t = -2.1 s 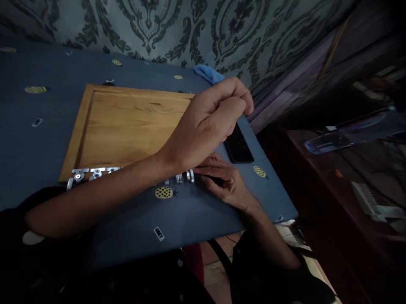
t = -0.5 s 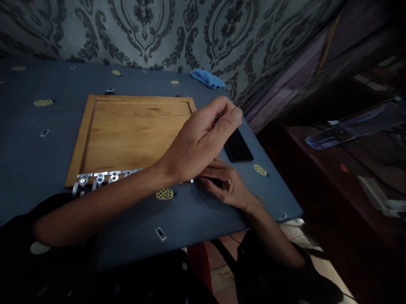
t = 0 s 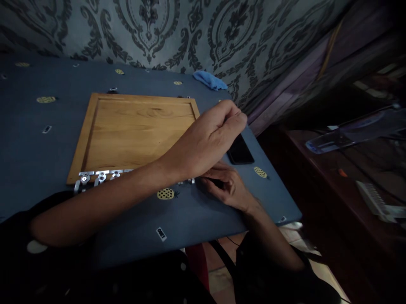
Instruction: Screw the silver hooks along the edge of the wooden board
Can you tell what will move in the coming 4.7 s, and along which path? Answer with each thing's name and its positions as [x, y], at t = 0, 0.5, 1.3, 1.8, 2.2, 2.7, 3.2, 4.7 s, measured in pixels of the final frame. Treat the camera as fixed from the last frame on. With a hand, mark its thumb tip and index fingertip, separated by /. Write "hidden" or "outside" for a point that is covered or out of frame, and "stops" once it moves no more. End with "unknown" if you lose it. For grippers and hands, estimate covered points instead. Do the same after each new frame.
left hand: [243, 114]/[238, 132] [262, 121]/[247, 136] [258, 118]/[255, 134] [252, 128]/[262, 137] [256, 134]/[264, 142] [234, 105]/[248, 110] [233, 116]/[243, 122] [265, 87]/[267, 112]

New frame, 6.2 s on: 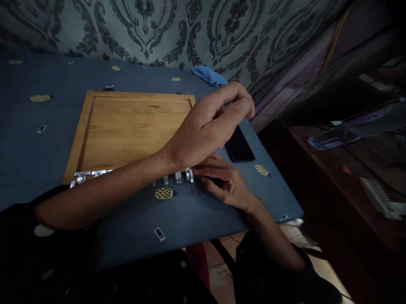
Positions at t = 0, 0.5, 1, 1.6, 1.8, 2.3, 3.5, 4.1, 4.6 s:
yellow and black screwdriver: hidden hidden hidden [199, 157] [200, 156] [210, 129] [195, 155] stops
left hand: [255, 96]/[249, 120] [252, 84]/[233, 114] [284, 97]/[248, 137] [214, 131]/[212, 138] [208, 135]/[214, 139] [217, 128]/[233, 116] [212, 131]/[214, 130] [208, 136]/[207, 130] [211, 131]/[212, 134]

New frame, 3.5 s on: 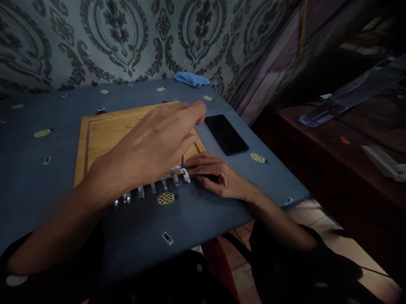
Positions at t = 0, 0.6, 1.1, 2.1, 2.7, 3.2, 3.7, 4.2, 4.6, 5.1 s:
left hand: [192, 134]/[195, 133] [190, 139]/[190, 134] [190, 135]/[193, 137] [188, 140]/[188, 148] [195, 140]/[191, 149] [196, 139]/[189, 147] [190, 136]/[185, 146] [192, 142]/[191, 147] [189, 137]/[188, 145] [192, 137]/[185, 147]

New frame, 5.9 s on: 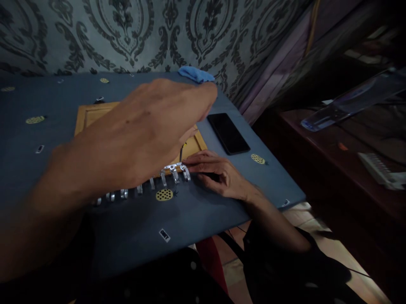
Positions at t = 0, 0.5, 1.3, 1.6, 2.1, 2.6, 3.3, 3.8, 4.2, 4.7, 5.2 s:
yellow and black screwdriver: [181, 150] [189, 142] [201, 129] [195, 118] [201, 127] [203, 129] [201, 122] [198, 117] hidden hidden hidden
left hand: [188, 123]/[185, 135] [196, 130]/[199, 138] [199, 129]/[208, 125] [204, 125]/[207, 108] [204, 125]/[205, 122] [203, 130]/[202, 131] [203, 126]/[203, 138] [203, 118]/[203, 123] [204, 126]/[202, 132] [200, 131]/[201, 137] [203, 131]/[195, 139]

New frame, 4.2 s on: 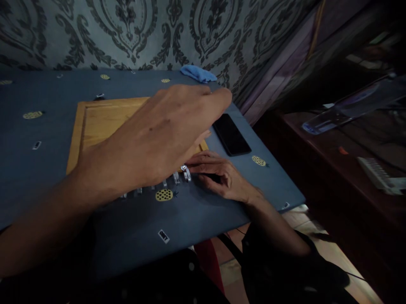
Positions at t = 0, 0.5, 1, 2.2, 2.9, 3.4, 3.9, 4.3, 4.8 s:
left hand: [208, 126]/[205, 132] [203, 131]/[204, 138] [207, 131]/[198, 139] [219, 139]/[198, 148] [244, 124]/[237, 140] [285, 93]/[236, 148] unknown
right hand: [198, 175]/[184, 173] [197, 176]/[184, 174] [197, 176]/[184, 174] [198, 176]/[184, 174] [198, 175]/[188, 179] [197, 175]/[196, 185] [198, 176]/[184, 174] stops

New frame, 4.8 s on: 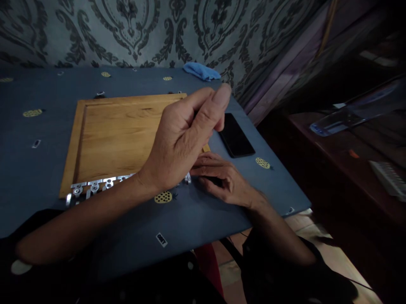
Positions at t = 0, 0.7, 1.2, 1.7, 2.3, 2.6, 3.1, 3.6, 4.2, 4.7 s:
left hand: [258, 70]/[214, 137] [235, 123]/[226, 137] [212, 132]/[211, 125] [209, 128]/[214, 129] unknown

